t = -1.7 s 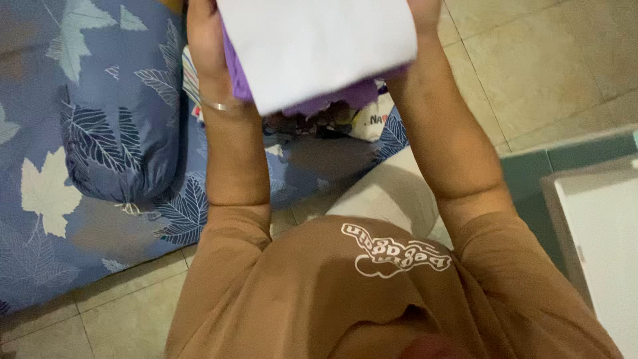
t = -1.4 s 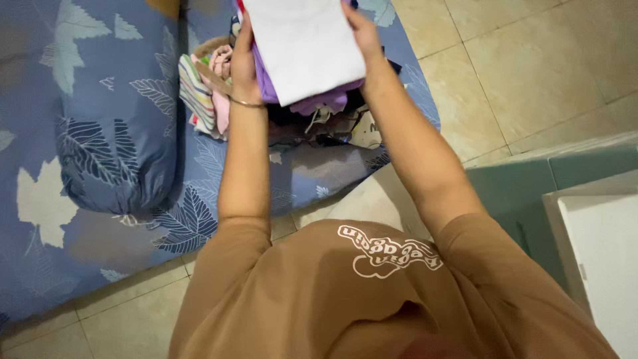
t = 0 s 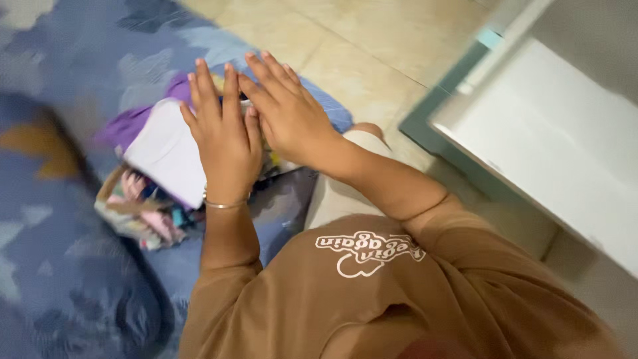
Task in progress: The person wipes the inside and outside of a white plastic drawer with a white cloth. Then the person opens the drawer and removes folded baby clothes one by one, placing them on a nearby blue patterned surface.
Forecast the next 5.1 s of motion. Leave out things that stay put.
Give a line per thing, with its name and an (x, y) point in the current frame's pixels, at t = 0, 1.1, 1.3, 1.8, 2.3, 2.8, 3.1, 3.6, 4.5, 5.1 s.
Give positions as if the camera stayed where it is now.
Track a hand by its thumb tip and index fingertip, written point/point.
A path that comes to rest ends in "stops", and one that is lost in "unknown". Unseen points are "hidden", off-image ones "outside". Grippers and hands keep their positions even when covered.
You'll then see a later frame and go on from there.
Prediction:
white wiping cloth: hidden hidden hidden hidden outside outside outside (510, 32) (548, 6) (481, 22)
left hand: (251, 110)/(227, 69) (612, 137)/outside (628, 126)/outside (635, 120)/outside (590, 129)/(625, 81) (569, 145)/(596, 88) (566, 154)/(600, 74) (556, 152)/(589, 76) (500, 104)/(491, 38) (486, 119)/(481, 48)
right hand: (255, 110)/(237, 73) (636, 135)/outside outside outside outside outside outside (521, 45)/(510, 33) (540, 16)/(534, 7) (494, 49)/(497, 16)

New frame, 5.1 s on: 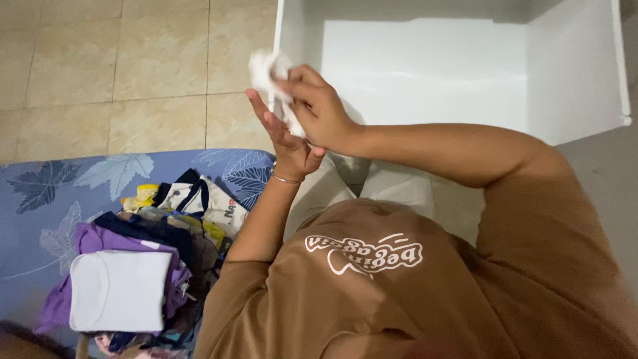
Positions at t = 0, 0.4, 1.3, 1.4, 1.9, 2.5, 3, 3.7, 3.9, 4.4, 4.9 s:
white wiping cloth: (273, 85) (287, 26) (325, 103) (326, 125) (376, 18) (384, 101) (300, 58) (450, 77) (502, 84) (413, 121) (492, 65)
left hand: (322, 151)/(270, 113) (322, 153)/(268, 118) (334, 139)/(290, 105) (333, 140)/(289, 104) (350, 158)/(319, 124) (354, 141)/(323, 102) (374, 135)/(345, 90) (383, 133)/(345, 83) (384, 133)/(342, 82) (386, 133)/(344, 85) (386, 142)/(353, 92)
right hand: (300, 95)/(279, 76) (301, 45)/(282, 24) (330, 107)/(307, 101) (343, 129)/(318, 130) (371, 29)/(351, 10) (390, 88)/(369, 85) (331, 68)/(309, 57) (461, 84)/(456, 76) (477, 109)/(476, 106) (425, 120)/(424, 121) (476, 95)/(465, 74)

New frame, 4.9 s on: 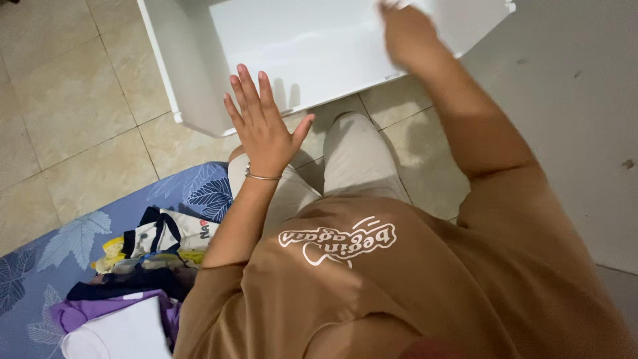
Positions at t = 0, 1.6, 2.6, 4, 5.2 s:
white wiping cloth: (394, 6) (242, 65) (302, 102) hidden outside
left hand: (314, 114)/(257, 74) (254, 147)/(184, 116) (253, 141)/(184, 115) (326, 124)/(316, 84) (321, 119)/(310, 86)
right hand: (389, 40)/(373, 23) (248, 61)/(230, 53) (324, 120)/(306, 109) unknown

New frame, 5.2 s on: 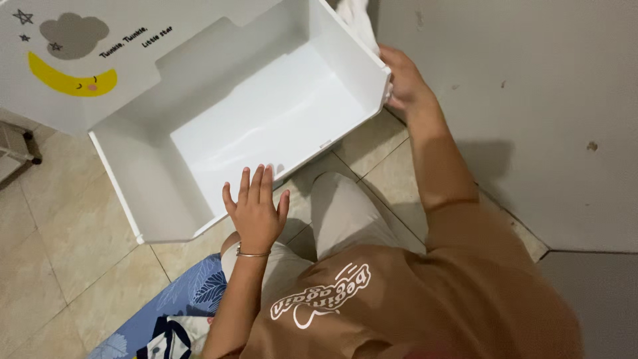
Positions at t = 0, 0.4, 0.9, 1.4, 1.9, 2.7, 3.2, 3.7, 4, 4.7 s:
white wiping cloth: (359, 25) (437, 47) (366, 106) (314, 77) (276, 56) (180, 105) (169, 131) (212, 177) (111, 151) (204, 196)
left hand: (285, 191)/(267, 168) (286, 190)/(267, 168) (287, 192)/(270, 166) (290, 196)/(271, 167) (290, 196)/(272, 170) (289, 202)/(269, 175) (291, 200)/(269, 170) (290, 196)/(271, 168) (293, 198)/(275, 172) (278, 204)/(241, 198)
right hand: (376, 55)/(361, 54) (448, 63)/(444, 49) (364, 125)/(352, 114) unknown

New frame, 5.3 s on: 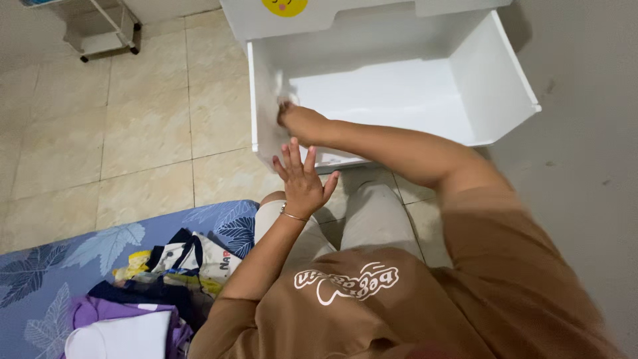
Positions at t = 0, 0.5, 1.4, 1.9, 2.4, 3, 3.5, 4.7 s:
white wiping cloth: (282, 98) (430, 52) (409, 135) (344, 145) (300, 139) outside outside outside
left hand: (336, 173)/(310, 148) (339, 173)/(312, 147) (339, 171)/(308, 143) (340, 172)/(307, 143) (297, 214)/(261, 189) (333, 181)/(324, 155) (347, 172)/(343, 145) (343, 182)/(340, 157)
right hand: (295, 132)/(286, 124) (422, 80)/(411, 65) (409, 127)/(399, 125) (363, 152)/(357, 151) (298, 144)/(293, 145) outside outside (270, 29)/outside

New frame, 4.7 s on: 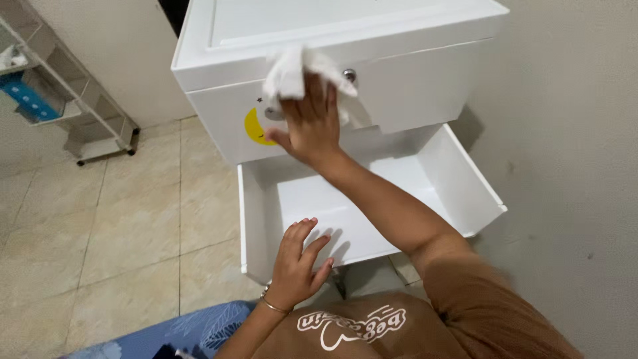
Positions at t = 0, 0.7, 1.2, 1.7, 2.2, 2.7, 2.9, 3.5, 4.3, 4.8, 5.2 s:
white wiping cloth: (304, 78) (258, 96) (208, 108) (250, 72) (271, 87) (290, 112) (374, 99) (387, 55) (378, 110) (308, 47) (305, 86)
left hand: (330, 258)/(326, 236) (323, 260)/(318, 239) (317, 252)/(302, 222) (317, 233)/(285, 198) (324, 194)/(282, 163) (307, 153)/(266, 125) (300, 141)/(258, 116) (277, 116)/(227, 103) (278, 113)/(231, 103) (270, 116)/(224, 97) (271, 117)/(224, 99)
right hand: (263, 134)/(278, 92) (226, 156)/(224, 108) (209, 158)/(198, 119) (225, 132)/(226, 86) (248, 138)/(248, 101) (281, 154)/(276, 125) (336, 141)/(347, 109) (341, 111)/(359, 72) (338, 150)/(356, 112) (272, 101)/(284, 60) (279, 130)/(285, 100)

